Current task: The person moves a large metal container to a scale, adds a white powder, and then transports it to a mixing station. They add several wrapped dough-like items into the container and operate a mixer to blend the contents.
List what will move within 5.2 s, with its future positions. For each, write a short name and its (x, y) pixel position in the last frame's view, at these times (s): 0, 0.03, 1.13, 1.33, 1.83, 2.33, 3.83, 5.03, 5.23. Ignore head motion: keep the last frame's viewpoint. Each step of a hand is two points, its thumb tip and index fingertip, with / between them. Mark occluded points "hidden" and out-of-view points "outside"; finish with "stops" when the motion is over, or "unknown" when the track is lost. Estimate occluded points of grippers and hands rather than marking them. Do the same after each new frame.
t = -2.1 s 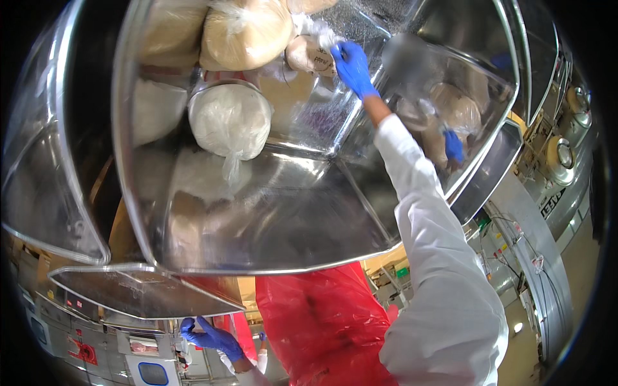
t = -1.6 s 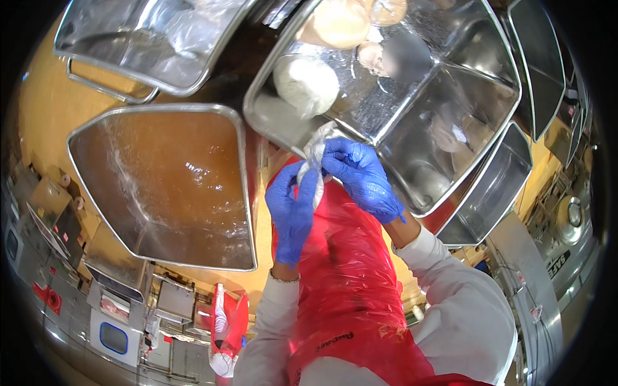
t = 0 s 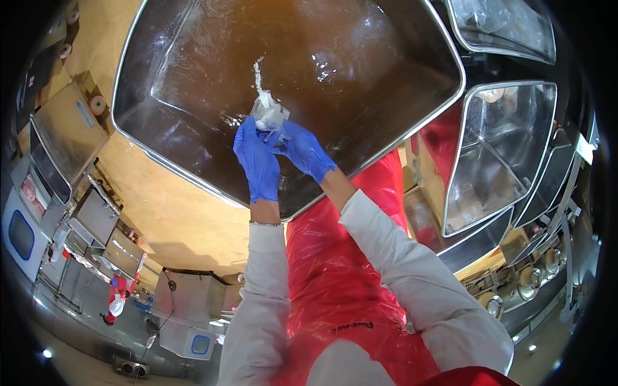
small clear plastic bag of white powder: (268, 114) (267, 113) (315, 117) (319, 114) (311, 140) (296, 142) (288, 150) hidden hidden
left hand: (249, 120)/(259, 116) (247, 119)/(257, 115) (261, 152)/(264, 152) (267, 141)/(269, 140) (289, 135)/(292, 117) (270, 141)/(270, 134) (262, 151)/(257, 146) (265, 129)/(264, 135) (267, 149)/(265, 142)
right hand: (286, 120)/(276, 125) (285, 120)/(276, 126) (326, 142)/(326, 137) (336, 141)/(334, 135) (326, 167)/(321, 163) (323, 171)/(319, 166) (318, 171)/(315, 168) (330, 77)/(330, 72) (282, 114)/(283, 103)

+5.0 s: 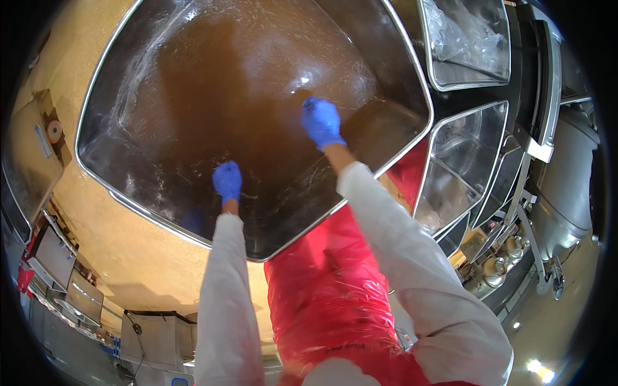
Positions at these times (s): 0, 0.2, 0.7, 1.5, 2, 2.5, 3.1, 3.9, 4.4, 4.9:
left hand: (232, 163)/(230, 170) (242, 186)/(238, 179) (285, 264)/(286, 255) (327, 364)/(322, 361) (356, 349)/(353, 349) (362, 345)/(359, 344) (380, 330)/(379, 329) (381, 353)/(381, 352) (357, 367)/(358, 366) (359, 362)/(357, 362)
right hand: (307, 113)/(306, 108) (255, 149)/(255, 137) (362, 285)/(334, 247) (323, 372)/(332, 363) (356, 357)/(361, 353) (363, 348)/(364, 346) (351, 334)/(350, 332) (324, 332)/(325, 328) (348, 334)/(351, 331) (362, 333)/(365, 330)

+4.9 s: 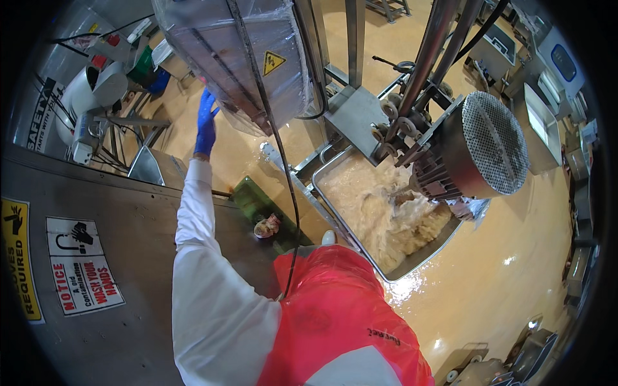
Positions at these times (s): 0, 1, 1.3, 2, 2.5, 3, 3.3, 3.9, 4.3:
left hand: (207, 99)/(207, 87) (225, 94)/(215, 80) (217, 92)/(213, 79) (215, 94)/(211, 83) (209, 100)/(208, 90) (215, 97)/(215, 85) (207, 96)/(207, 86) (216, 112)/(212, 101) (219, 112)/(215, 101)
right hand: (416, 310)/(408, 315) (411, 295)/(405, 302) (408, 297)/(402, 303) (405, 289)/(400, 293) (388, 301)/(384, 303) (389, 303)/(384, 307) (384, 303)/(380, 304) (381, 292)/(378, 295) (385, 291)/(382, 294)

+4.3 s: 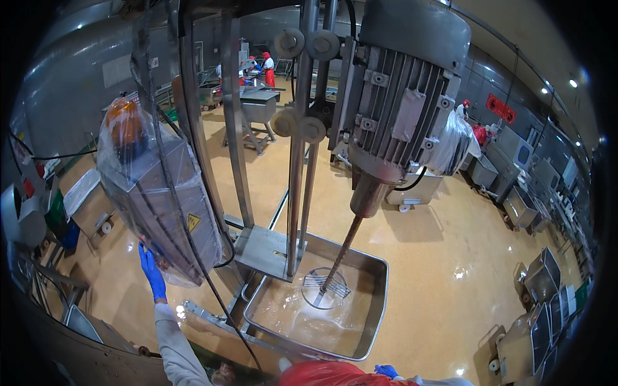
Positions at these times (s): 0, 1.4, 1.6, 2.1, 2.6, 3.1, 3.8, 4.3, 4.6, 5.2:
wheeled steel tub of beige mixture: (319, 297) (336, 296) (334, 295) (348, 299) (355, 304) (356, 313) (414, 342) (437, 368) (450, 385) outside
left hand: (149, 252)/(142, 242) (362, 352)/(351, 353) (369, 349)/(360, 349) (361, 340)/(361, 340) (361, 327)/(360, 328) (381, 320)/(380, 320) (466, 338)/(463, 342) (475, 327)/(471, 325) (487, 348)/(483, 342) (496, 381)/(495, 375)
right hand: (375, 367)/(375, 371) (407, 323)/(409, 326) (403, 314)/(403, 312) (379, 283)/(376, 284) (367, 268)/(364, 270) (381, 260)/(380, 261) (467, 320)/(464, 323) (408, 341)/(396, 339) (421, 361)/(410, 362) outside

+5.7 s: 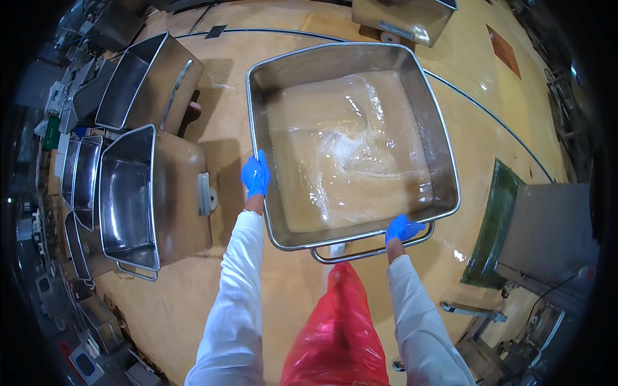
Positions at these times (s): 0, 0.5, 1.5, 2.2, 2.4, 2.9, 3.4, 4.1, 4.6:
wheeled steel tub of beige mixture: (350, 148) (322, 77) (261, 19) (234, 4) outside (205, 5) stops
left hand: (261, 154)/(256, 164) (262, 140)/(249, 137) (238, 52)/(233, 54) (218, 24)/(214, 27) (214, 20)/(210, 22) (216, 31)/(217, 34) (272, 291)/(282, 288) (298, 292)/(300, 286) (240, 356)/(241, 352)
right hand: (404, 219)/(416, 222) (386, 131)/(398, 133) (323, 18)/(334, 16) outside outside (397, 52)/(405, 56) (248, 65)/(257, 66) (167, 252)/(171, 245) (161, 329)/(163, 323)

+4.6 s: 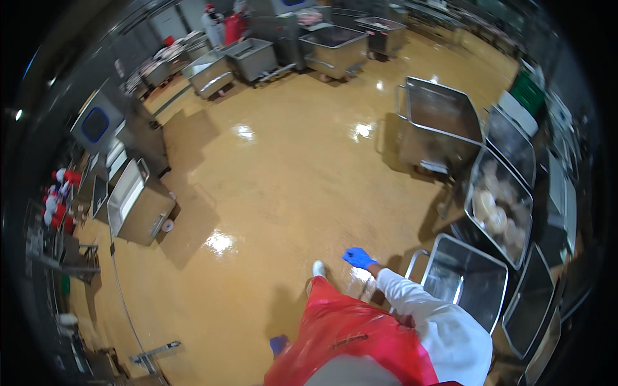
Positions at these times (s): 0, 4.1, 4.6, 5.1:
wheeled steel tub of brown liquid: (437, 125) (425, 109) (415, 129) (401, 161)
left hand: (282, 334)/(287, 336) (449, 103)/(448, 100) (448, 119)/(449, 115) (449, 150)/(453, 147)
right hand: (343, 257)/(348, 259) (395, 75)/(390, 76) (407, 90)/(406, 93) (403, 113)/(403, 118)

